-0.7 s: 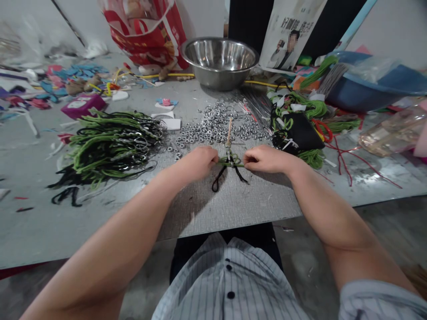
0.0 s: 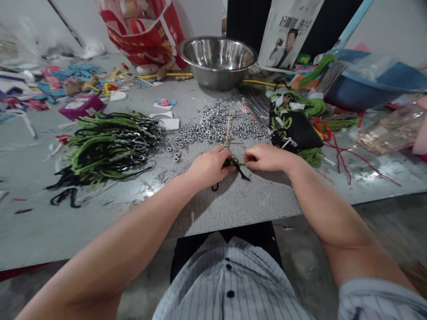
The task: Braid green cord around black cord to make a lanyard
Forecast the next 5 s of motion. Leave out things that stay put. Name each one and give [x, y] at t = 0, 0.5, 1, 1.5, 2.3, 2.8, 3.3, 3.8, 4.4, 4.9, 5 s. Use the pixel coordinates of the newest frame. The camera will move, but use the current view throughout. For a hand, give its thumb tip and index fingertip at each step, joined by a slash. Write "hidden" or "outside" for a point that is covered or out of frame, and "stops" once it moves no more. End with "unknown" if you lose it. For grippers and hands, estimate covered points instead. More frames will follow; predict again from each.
right hand: [249, 165]/[250, 167] [251, 159]/[250, 161] [243, 172]/[241, 174] [231, 158]/[230, 159] [234, 164]/[233, 167] [233, 163]/[234, 166] [232, 161]/[232, 163] [233, 157]/[231, 162] [231, 168]/[234, 153] [235, 178]/[231, 155] [236, 176]/[231, 153]

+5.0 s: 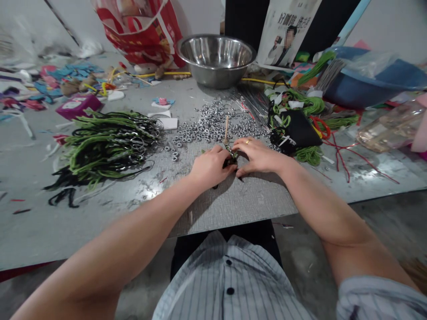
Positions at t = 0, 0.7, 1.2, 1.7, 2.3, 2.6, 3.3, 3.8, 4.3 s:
green and black cord lanyard: [232, 158] [233, 160] [232, 161] [225, 162] [224, 163] [224, 156] [230, 155] stops
left hand: [232, 165]/[228, 160] [238, 171]/[229, 160] [241, 176]/[229, 160] [213, 160]/[220, 158] [214, 159]/[222, 159] [214, 158]/[222, 157] [225, 147]/[229, 149] [225, 146]/[224, 153] [227, 152]/[228, 153]
right hand: [234, 175]/[229, 152] [235, 152]/[234, 155] [236, 150]/[235, 154] [228, 165]/[226, 162] [228, 171]/[223, 167] [217, 182]/[218, 181] [224, 147]/[229, 149] [229, 147]/[226, 143] [231, 149]/[231, 153]

